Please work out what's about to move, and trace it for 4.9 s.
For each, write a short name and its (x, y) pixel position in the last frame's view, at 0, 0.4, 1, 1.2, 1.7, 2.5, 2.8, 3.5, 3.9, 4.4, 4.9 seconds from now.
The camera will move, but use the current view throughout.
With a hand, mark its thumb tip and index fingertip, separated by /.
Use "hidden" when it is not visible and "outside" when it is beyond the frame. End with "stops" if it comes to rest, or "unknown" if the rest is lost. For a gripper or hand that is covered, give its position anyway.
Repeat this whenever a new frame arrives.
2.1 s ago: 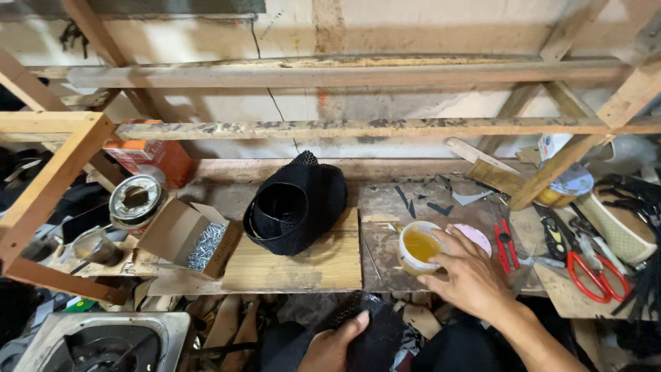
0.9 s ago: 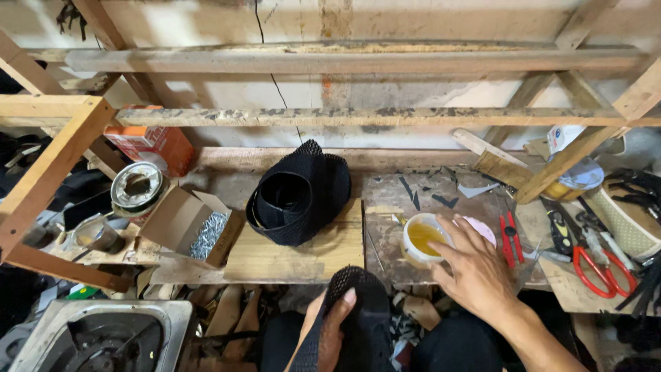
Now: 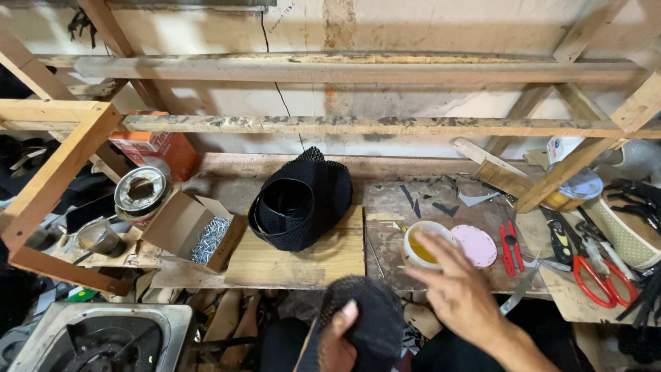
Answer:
black mesh shoe upper: (367, 315) (369, 312) (364, 311) (368, 311) (362, 308) (363, 315) (366, 302) (361, 300) (359, 302) (354, 297) (349, 295)
left hand: (349, 316)/(360, 302) (360, 323)/(375, 300) (352, 312)/(363, 296) (356, 311)/(364, 295) (347, 312)/(364, 293) (362, 324)/(373, 309) (359, 314)/(369, 293) (354, 317)/(366, 296) (356, 320)/(365, 295) (350, 309)/(365, 289) (359, 313)/(372, 304)
right hand: (428, 285)/(410, 272) (424, 290)/(420, 272) (421, 284)/(400, 266) (420, 268)/(426, 235) (413, 322)/(404, 292) (400, 324)/(394, 282) (416, 272)/(426, 241) (414, 314)/(393, 288) (420, 311)/(398, 299) (410, 323)/(392, 307) (415, 281)/(419, 256)

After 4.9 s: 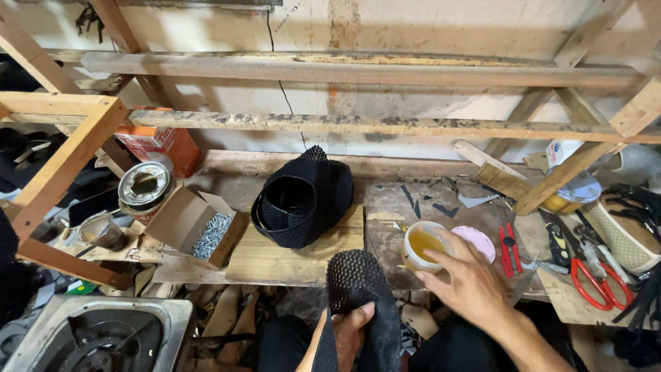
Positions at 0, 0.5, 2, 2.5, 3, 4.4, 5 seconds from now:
black mesh shoe upper: (362, 290) (362, 289) (340, 284) (352, 288) (347, 287) (341, 276) (347, 277)
left hand: (372, 308)/(384, 299) (370, 308)/(386, 308) (360, 302)/(358, 323) (374, 310)/(379, 331) (371, 305)/(376, 326) (374, 293)/(369, 317) (377, 293)/(372, 313)
right hand: (424, 279)/(428, 255) (414, 316)/(398, 294) (427, 276)/(430, 274) (412, 316)/(395, 298) (412, 328)/(396, 317) (421, 325)/(413, 295) (416, 326)/(400, 310)

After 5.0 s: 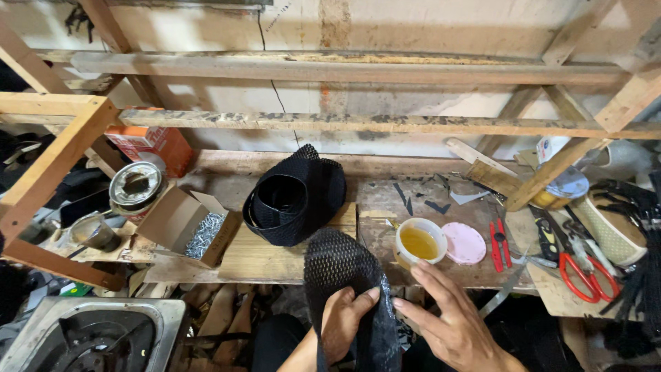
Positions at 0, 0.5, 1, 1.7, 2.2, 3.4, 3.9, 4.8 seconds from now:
black mesh shoe upper: (346, 275) (330, 267) (331, 272) (339, 247) (332, 247) (327, 246) (328, 244) (321, 252)
left hand: (376, 290)/(371, 310) (374, 291)/(372, 302) (359, 297)/(369, 295) (371, 289)/(384, 282) (359, 284)/(371, 277) (357, 288)/(365, 282) (364, 281)/(372, 274) (366, 288)/(373, 281)
right hand: (414, 321)/(397, 306) (396, 318)/(400, 274) (406, 267)/(414, 238) (400, 309)/(385, 283) (402, 314)/(385, 298) (403, 287)/(403, 271) (401, 319)/(381, 308) (405, 328)/(385, 319)

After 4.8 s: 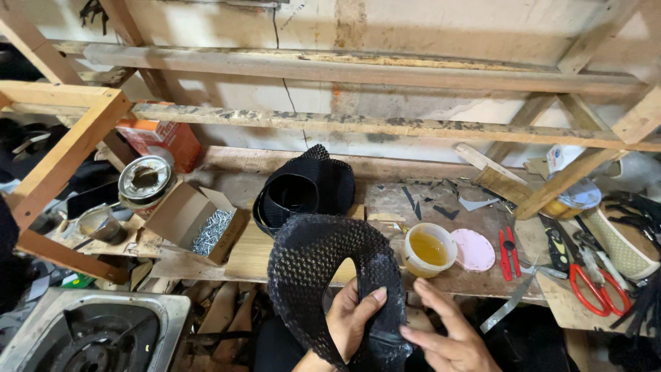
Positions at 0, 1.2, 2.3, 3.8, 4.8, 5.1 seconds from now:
black mesh shoe upper: (337, 253) (353, 246) (510, 325) hidden hidden hidden
black mesh shoe upper: (299, 189) (299, 189) (299, 189) (299, 189) (384, 240) (426, 318)
left hand: (383, 293)/(390, 286) (402, 289)/(409, 286) (406, 296)/(412, 291) (385, 223)/(385, 216) (394, 245)/(392, 223) (441, 278)/(434, 256)
right hand: (424, 336)/(404, 327) (451, 342)/(449, 323) outside outside/(558, 365) (456, 282)/(493, 260) (457, 299)/(462, 273)

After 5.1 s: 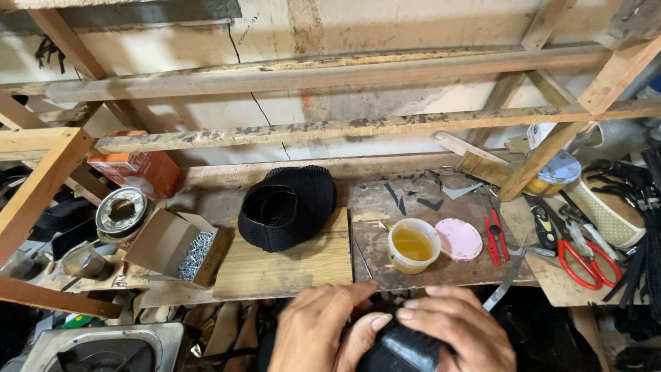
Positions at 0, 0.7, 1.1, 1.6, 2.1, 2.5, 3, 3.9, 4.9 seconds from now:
black mesh shoe upper: (398, 349) (390, 337) (386, 332) (315, 304) (351, 325) (350, 332) (355, 323) (327, 315) (342, 313)
left hand: (384, 320)/(374, 292) (390, 347)/(427, 299) (369, 312)/(372, 286) (335, 300)/(334, 292) (343, 301)/(356, 287) (353, 307)/(372, 295) (348, 295)/(359, 285) (337, 302)/(338, 283) (347, 295)/(357, 285)
right hand: (418, 334)/(413, 308) (439, 339)/(449, 257) (410, 329)/(408, 264) (401, 280)/(413, 252) (403, 326)/(390, 303) (405, 329)/(378, 318) (407, 329)/(381, 325) (404, 271)/(413, 245) (398, 320)/(372, 309)

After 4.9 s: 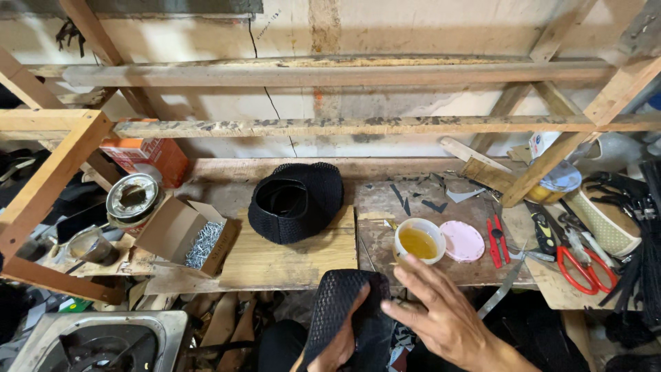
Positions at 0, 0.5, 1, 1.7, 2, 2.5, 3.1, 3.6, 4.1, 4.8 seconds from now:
black mesh shoe upper: (346, 310) (345, 316) (347, 326) (359, 327) (355, 319) (341, 320) (349, 310) (351, 314) (353, 313) (345, 297)
left hand: (356, 291)/(365, 282) (359, 277)/(365, 266) (338, 283)/(345, 283) (355, 285)/(365, 288) (347, 277)/(355, 279) (346, 283)/(353, 281) (353, 279)/(363, 280) (357, 284)/(367, 287) (351, 283)/(361, 286) (354, 297)/(360, 292)
right hand: (410, 317)/(386, 304) (393, 301)/(389, 258) (417, 259)/(431, 256) (404, 307)/(391, 296) (402, 313)/(389, 296) (400, 264)/(412, 240) (407, 315)/(395, 285) (414, 307)/(395, 298) (395, 329)/(392, 281) (421, 268)/(428, 262)

